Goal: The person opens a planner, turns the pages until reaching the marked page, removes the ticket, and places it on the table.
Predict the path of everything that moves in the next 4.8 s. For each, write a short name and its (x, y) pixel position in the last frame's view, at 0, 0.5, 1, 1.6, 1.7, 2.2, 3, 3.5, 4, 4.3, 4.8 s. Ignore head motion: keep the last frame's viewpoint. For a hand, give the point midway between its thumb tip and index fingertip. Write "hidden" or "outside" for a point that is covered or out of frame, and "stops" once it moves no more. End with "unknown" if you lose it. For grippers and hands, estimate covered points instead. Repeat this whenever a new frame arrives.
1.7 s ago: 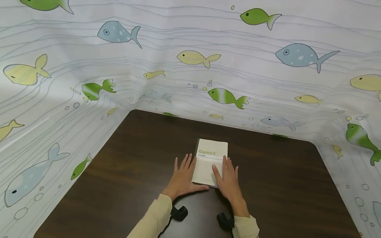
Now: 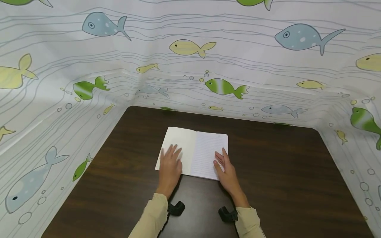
left hand: (177, 154) (196, 165) (196, 165) (190, 160) (184, 156) (182, 154) (198, 168) (196, 167) (187, 160) (170, 151) (195, 163)

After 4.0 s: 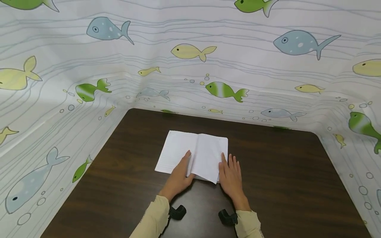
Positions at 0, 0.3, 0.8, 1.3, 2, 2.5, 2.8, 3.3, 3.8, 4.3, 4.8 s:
left hand: (188, 162) (170, 153) (195, 165) (198, 169) (193, 166) (173, 152) (189, 159) (200, 172) (200, 172) (201, 170) (196, 168)

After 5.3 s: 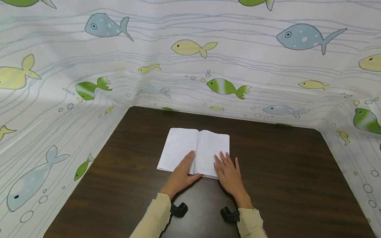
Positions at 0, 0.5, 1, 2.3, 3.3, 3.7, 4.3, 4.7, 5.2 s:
left hand: (195, 165) (191, 160) (171, 152) (201, 168) (195, 163) (184, 154) (190, 157) (202, 168) (202, 169)
right hand: (213, 161) (228, 154) (221, 159) (221, 158) (218, 158) (224, 155) (222, 158) stops

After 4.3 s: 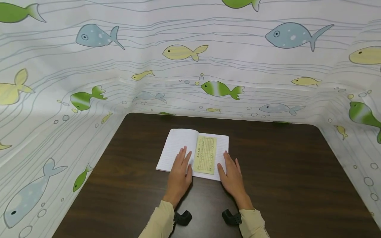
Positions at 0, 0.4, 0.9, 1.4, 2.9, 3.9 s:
pale yellow paper ticket: (205, 155) (205, 155) (205, 155) (207, 157) (248, 156) (250, 159)
left hand: (188, 160) (200, 171) (200, 172) (203, 174) (198, 171) (173, 166)
right hand: (220, 159) (219, 160) (218, 160) (216, 160) (268, 158) (209, 169)

